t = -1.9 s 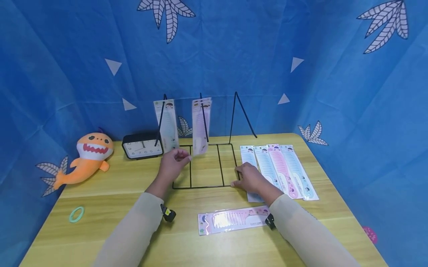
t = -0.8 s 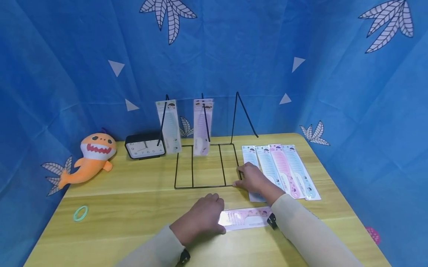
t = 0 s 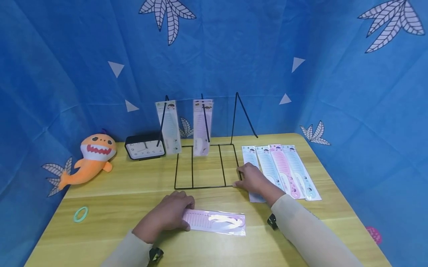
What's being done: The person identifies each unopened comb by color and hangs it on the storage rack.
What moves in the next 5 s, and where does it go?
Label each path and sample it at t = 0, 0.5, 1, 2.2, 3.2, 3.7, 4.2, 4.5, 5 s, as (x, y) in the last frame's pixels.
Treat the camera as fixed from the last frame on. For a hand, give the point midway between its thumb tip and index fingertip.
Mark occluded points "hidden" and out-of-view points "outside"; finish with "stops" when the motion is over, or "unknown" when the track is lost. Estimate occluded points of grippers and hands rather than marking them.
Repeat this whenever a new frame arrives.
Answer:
pink packaged comb: (209, 222) (208, 219) (204, 218) (185, 205) (186, 197) (180, 196) (184, 194) (189, 193) (191, 178)
left hand: (192, 220) (191, 220) (189, 211) (160, 181) (162, 176) (165, 173) (169, 170) (179, 169) (187, 164)

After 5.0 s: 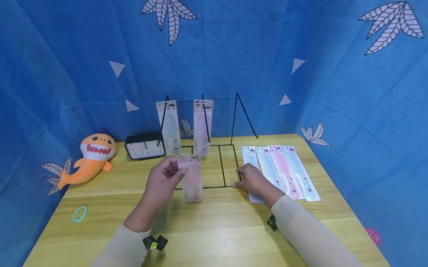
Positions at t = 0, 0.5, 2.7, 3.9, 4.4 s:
pink packaged comb: (191, 178) (192, 177) (243, 162) (238, 138) (237, 133)
left hand: (188, 164) (190, 175) (239, 162) (234, 139) (234, 134)

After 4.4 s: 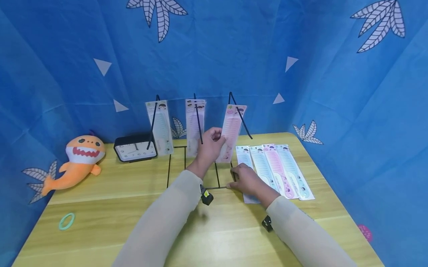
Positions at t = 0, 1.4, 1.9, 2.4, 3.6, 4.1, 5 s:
left hand: (227, 134) (226, 133) (220, 142) (205, 168) (175, 179) stops
right hand: (231, 176) (231, 176) (231, 175) (231, 176) (231, 175) (231, 176) (239, 171)

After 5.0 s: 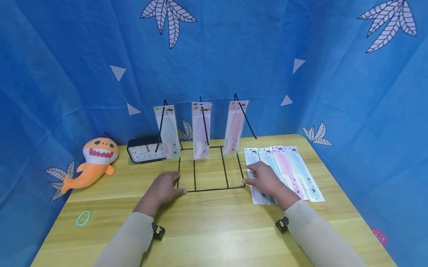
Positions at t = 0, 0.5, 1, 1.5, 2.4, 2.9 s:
pale green packaged comb: (304, 174) (301, 170) (303, 172) (303, 172) (306, 165) (291, 139)
right hand: (247, 172) (305, 166) (311, 179) (309, 180) (315, 165) (296, 151)

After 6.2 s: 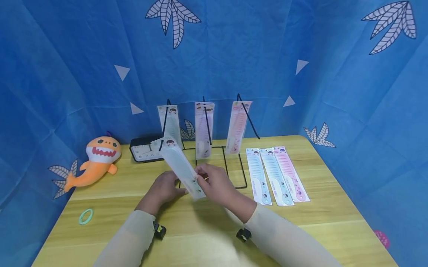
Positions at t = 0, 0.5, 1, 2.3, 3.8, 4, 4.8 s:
pale green packaged comb: (181, 168) (179, 151) (175, 143) (172, 136) stops
right hand: (196, 174) (194, 161) (190, 153) (188, 158) (295, 183) (295, 182) (301, 176)

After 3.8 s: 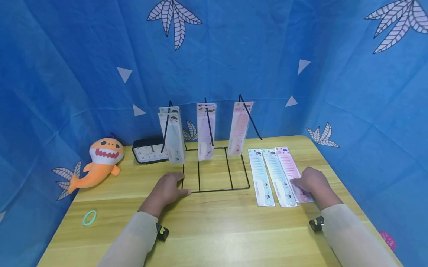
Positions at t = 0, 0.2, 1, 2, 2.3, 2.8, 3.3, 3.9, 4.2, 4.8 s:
pink packaged comb: (294, 174) (294, 175) (296, 172) (285, 146) (266, 156) (256, 160) (254, 164) (252, 156) (248, 146) (245, 137)
right hand: (298, 183) (298, 183) (304, 176) (280, 158) (267, 167) (262, 172) (259, 176) (258, 169) (255, 158) (251, 149)

